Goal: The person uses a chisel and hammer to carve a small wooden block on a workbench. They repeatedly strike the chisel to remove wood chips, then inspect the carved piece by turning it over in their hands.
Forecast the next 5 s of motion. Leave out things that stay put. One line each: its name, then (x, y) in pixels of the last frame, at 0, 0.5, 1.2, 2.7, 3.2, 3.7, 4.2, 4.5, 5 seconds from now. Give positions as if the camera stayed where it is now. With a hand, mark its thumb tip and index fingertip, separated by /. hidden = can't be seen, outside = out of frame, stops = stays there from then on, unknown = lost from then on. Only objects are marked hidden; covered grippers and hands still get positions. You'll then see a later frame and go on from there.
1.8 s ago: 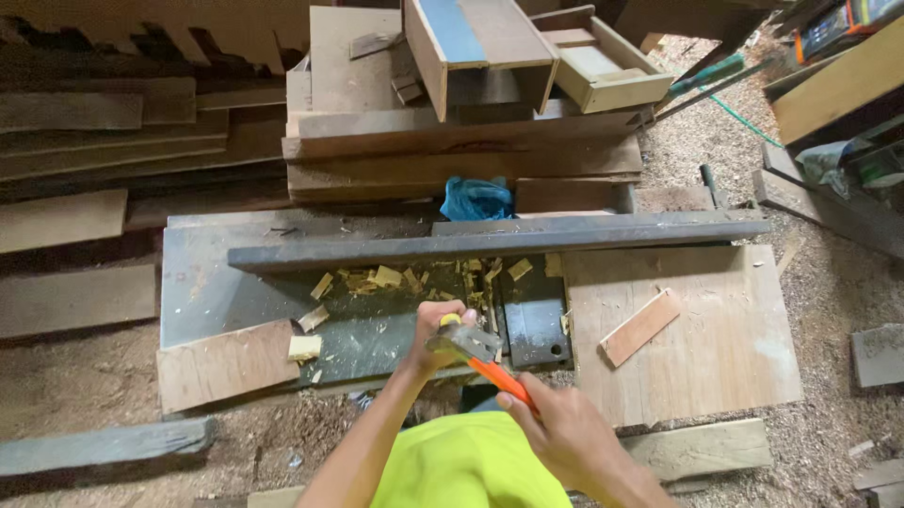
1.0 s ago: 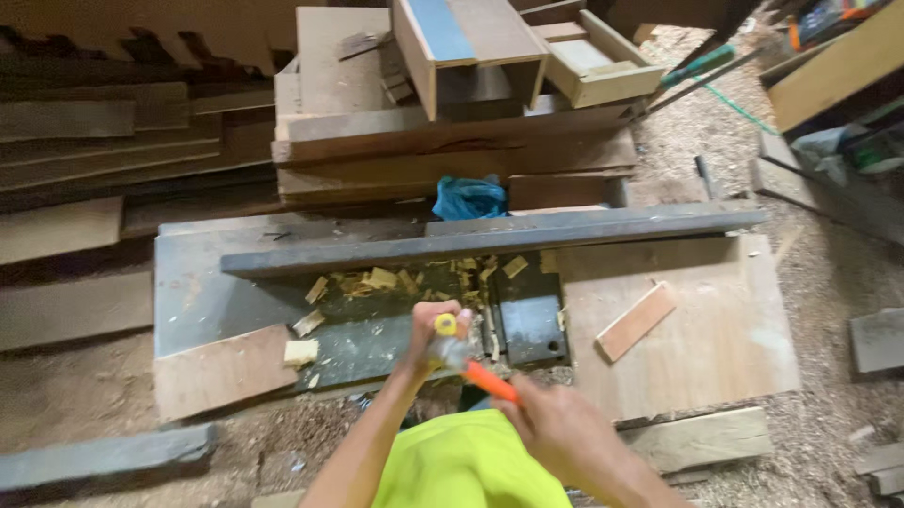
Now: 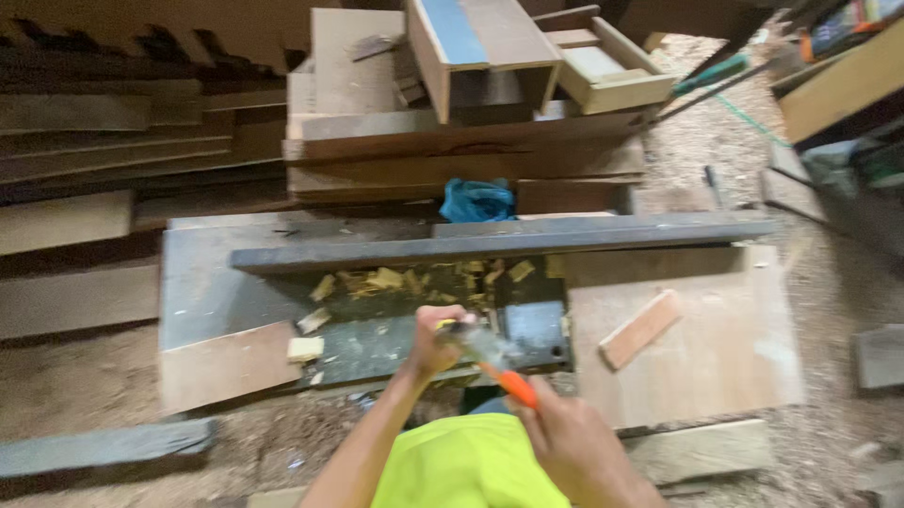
claw hammer with orange and black handle: (514, 384) (509, 384) (510, 376) (521, 355) (525, 350) (534, 350) (525, 364) (535, 366) (520, 359)
left hand: (474, 326)/(463, 331) (473, 315)/(460, 330) (480, 327)/(475, 335) (471, 318)/(484, 319) (475, 310)/(479, 318) (472, 309)/(472, 319) (477, 312)/(461, 328) (473, 323)/(469, 329) (470, 328)/(458, 336)
right hand: (518, 402)/(524, 388) (511, 405)/(525, 405) (518, 398)/(531, 399) (525, 377)/(536, 373) (528, 375)/(537, 372) (531, 368)/(542, 367) (528, 386)/(532, 358) (532, 384)/(524, 361) (536, 394)/(536, 377)

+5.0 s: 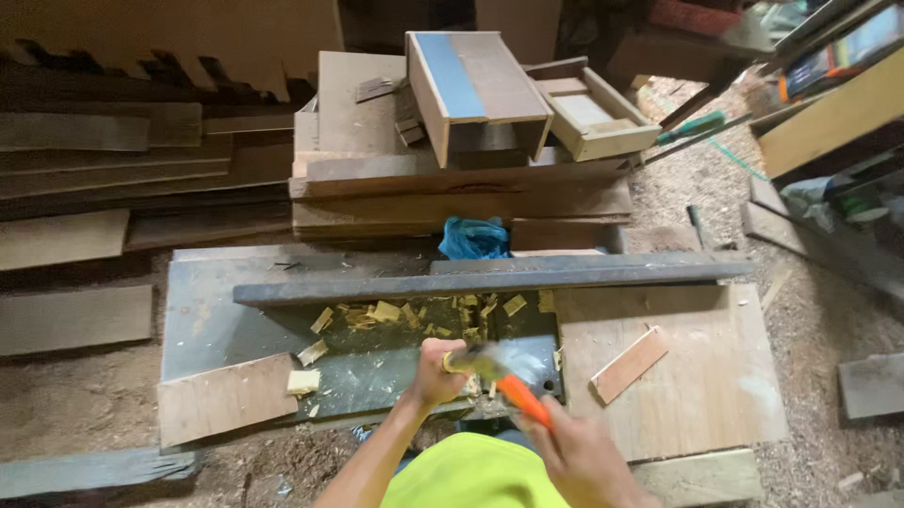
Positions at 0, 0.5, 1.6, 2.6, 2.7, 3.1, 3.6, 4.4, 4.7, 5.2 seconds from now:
claw hammer with orange and black handle: (520, 395) (515, 386) (490, 367) (510, 328) (538, 321) (515, 377) (562, 403) (594, 415) (512, 379) (593, 403)
yellow-handled chisel: (451, 361) (448, 356) (417, 364) (429, 344) (431, 344) (443, 349) (440, 345) (447, 347) stops
left hand: (471, 361)/(459, 369) (477, 356)/(480, 359) (440, 352)/(439, 359) (451, 326)/(445, 341) (452, 326)/(447, 345) (468, 344)/(463, 348) (461, 332)/(462, 347) (469, 332)/(457, 351) (473, 343)/(464, 345) (469, 335)/(454, 356)
right hand: (535, 431)/(535, 412) (517, 408)/(530, 407) (487, 371)/(499, 391) (516, 348)/(518, 361) (539, 351)/(538, 358) (520, 393)/(534, 384) (535, 405)/(540, 381) (551, 405)/(553, 387) (522, 402)/(533, 384) (562, 400)/(555, 385)

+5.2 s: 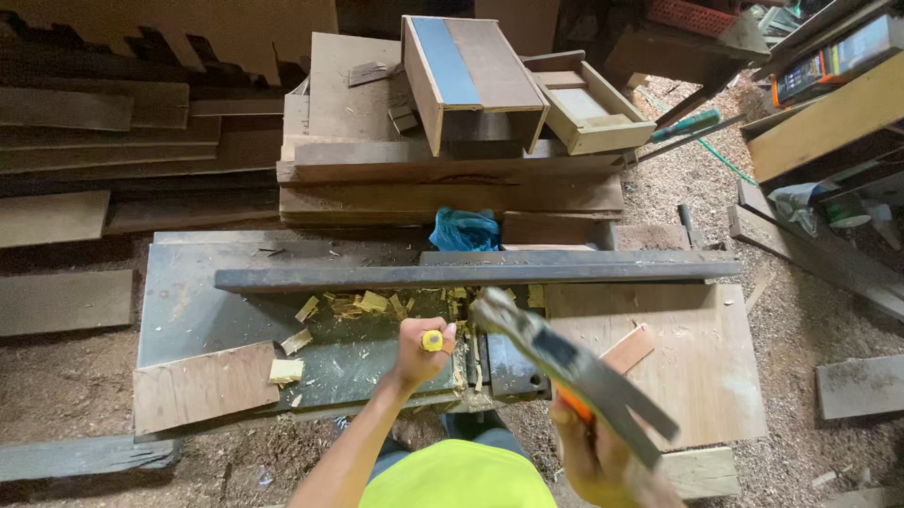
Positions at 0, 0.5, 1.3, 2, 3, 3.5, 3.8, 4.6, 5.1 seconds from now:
claw hammer with orange and black handle: (575, 399) (502, 365) (471, 358) (471, 358) (472, 357) (473, 358) (472, 359) (473, 358) (489, 332)
yellow-handled chisel: (432, 340) (431, 342) (376, 341) (413, 276) (446, 297) (423, 324) (419, 335) (419, 333) (425, 330)
left hand: (452, 329)/(437, 350) (453, 330)/(446, 342) (394, 326)/(394, 343) (372, 236)/(421, 255) (458, 303)/(461, 310) (427, 311)/(431, 330) (424, 323)/(423, 344) (433, 325)/(424, 346) (457, 322)/(438, 340)
right hand: (543, 396)/(537, 380) (501, 382)/(511, 392) (470, 363)/(477, 385) (468, 364)/(475, 385) (467, 363)/(473, 384) (468, 363)/(475, 386) (468, 363)/(474, 385) (470, 363)/(477, 385) (484, 344)/(483, 360)

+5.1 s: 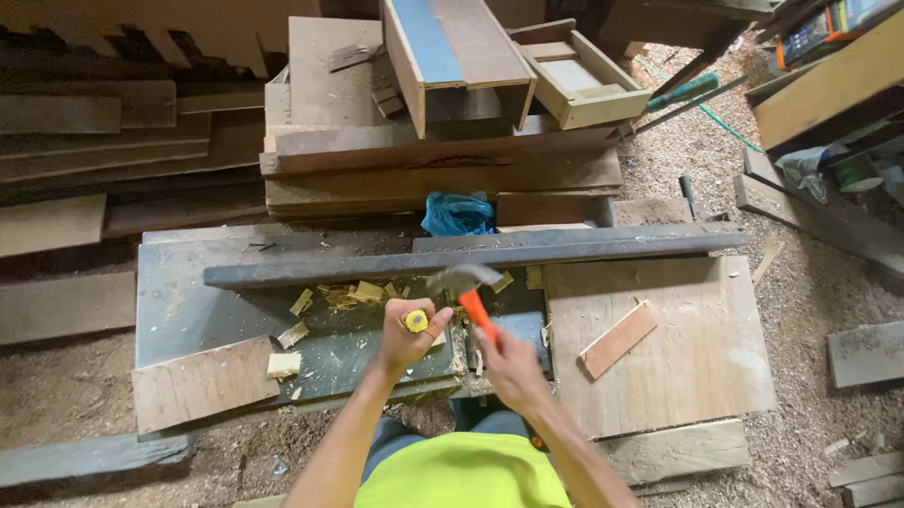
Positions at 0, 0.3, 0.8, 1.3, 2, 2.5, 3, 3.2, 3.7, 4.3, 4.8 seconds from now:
claw hammer with orange and black handle: (483, 320) (500, 354) (478, 362) (474, 352) (474, 353) (481, 358) stops
right hand: (479, 332)/(479, 349) (492, 364)/(485, 351) (480, 374)/(492, 364) (477, 370)/(492, 359) (477, 374)/(498, 369) (482, 377)/(498, 364) (484, 376)/(500, 367) (486, 376)/(509, 373) (482, 385)/(500, 376) (477, 384)/(494, 373) (484, 376)/(503, 370)

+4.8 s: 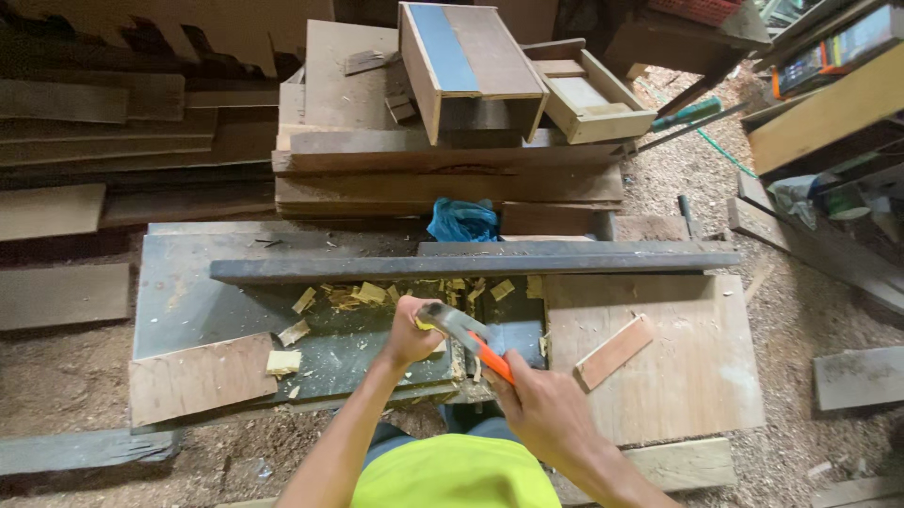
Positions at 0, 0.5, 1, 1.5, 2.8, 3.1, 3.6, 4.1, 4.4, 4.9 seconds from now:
claw hammer with orange and black handle: (493, 360) (499, 362) (497, 362) (501, 359) (494, 352) (541, 386) (495, 350) (483, 369) stops
left hand: (455, 325)/(453, 328) (454, 325)/(449, 330) (451, 325)/(451, 330) (454, 324)/(454, 330) (458, 322)/(463, 323) (454, 322)/(443, 330) (452, 319)/(449, 324) (461, 313)/(444, 328) (460, 316)/(445, 337) (456, 324)/(439, 340)
right hand: (495, 376)/(513, 371) (495, 380)/(515, 380) (496, 379)/(514, 376) (500, 378)/(516, 366) (497, 376)/(522, 375) (522, 386)/(526, 369) (501, 371)/(516, 377) (480, 375)/(493, 401) (479, 369)/(492, 391) (484, 368)/(493, 394)

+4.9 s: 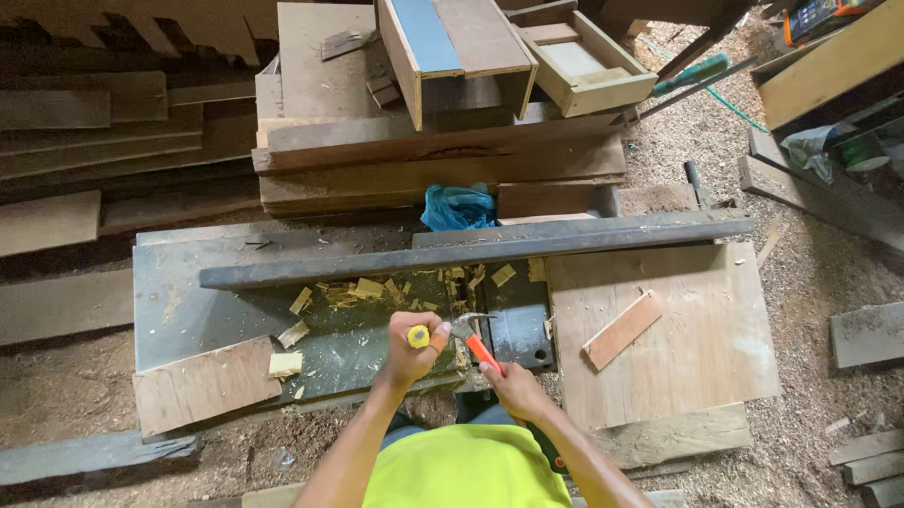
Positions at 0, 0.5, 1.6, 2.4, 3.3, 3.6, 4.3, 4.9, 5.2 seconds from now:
claw hammer with orange and black handle: (484, 358) (488, 358) (486, 354) (495, 369) (508, 367) (495, 369) (494, 375) (517, 380) (508, 386)
yellow-handled chisel: (420, 336) (421, 336) (425, 335) (423, 336) (438, 331) (430, 337) (435, 332) stops
left hand: (447, 326)/(431, 344) (450, 325)/(438, 343) (452, 326)/(442, 343) (457, 336)/(456, 342) (462, 336)/(449, 341) (465, 337)/(456, 340) (463, 333)/(448, 347) (466, 341)/(462, 346) (459, 329)/(443, 347)
right hand: (482, 364)/(493, 389) (485, 364)/(496, 390) (485, 362)/(492, 381) (508, 393)/(523, 383) (513, 388)/(532, 380) (506, 391)/(524, 389) (499, 394)/(517, 387) (518, 398)/(525, 382) (506, 406)/(524, 398)

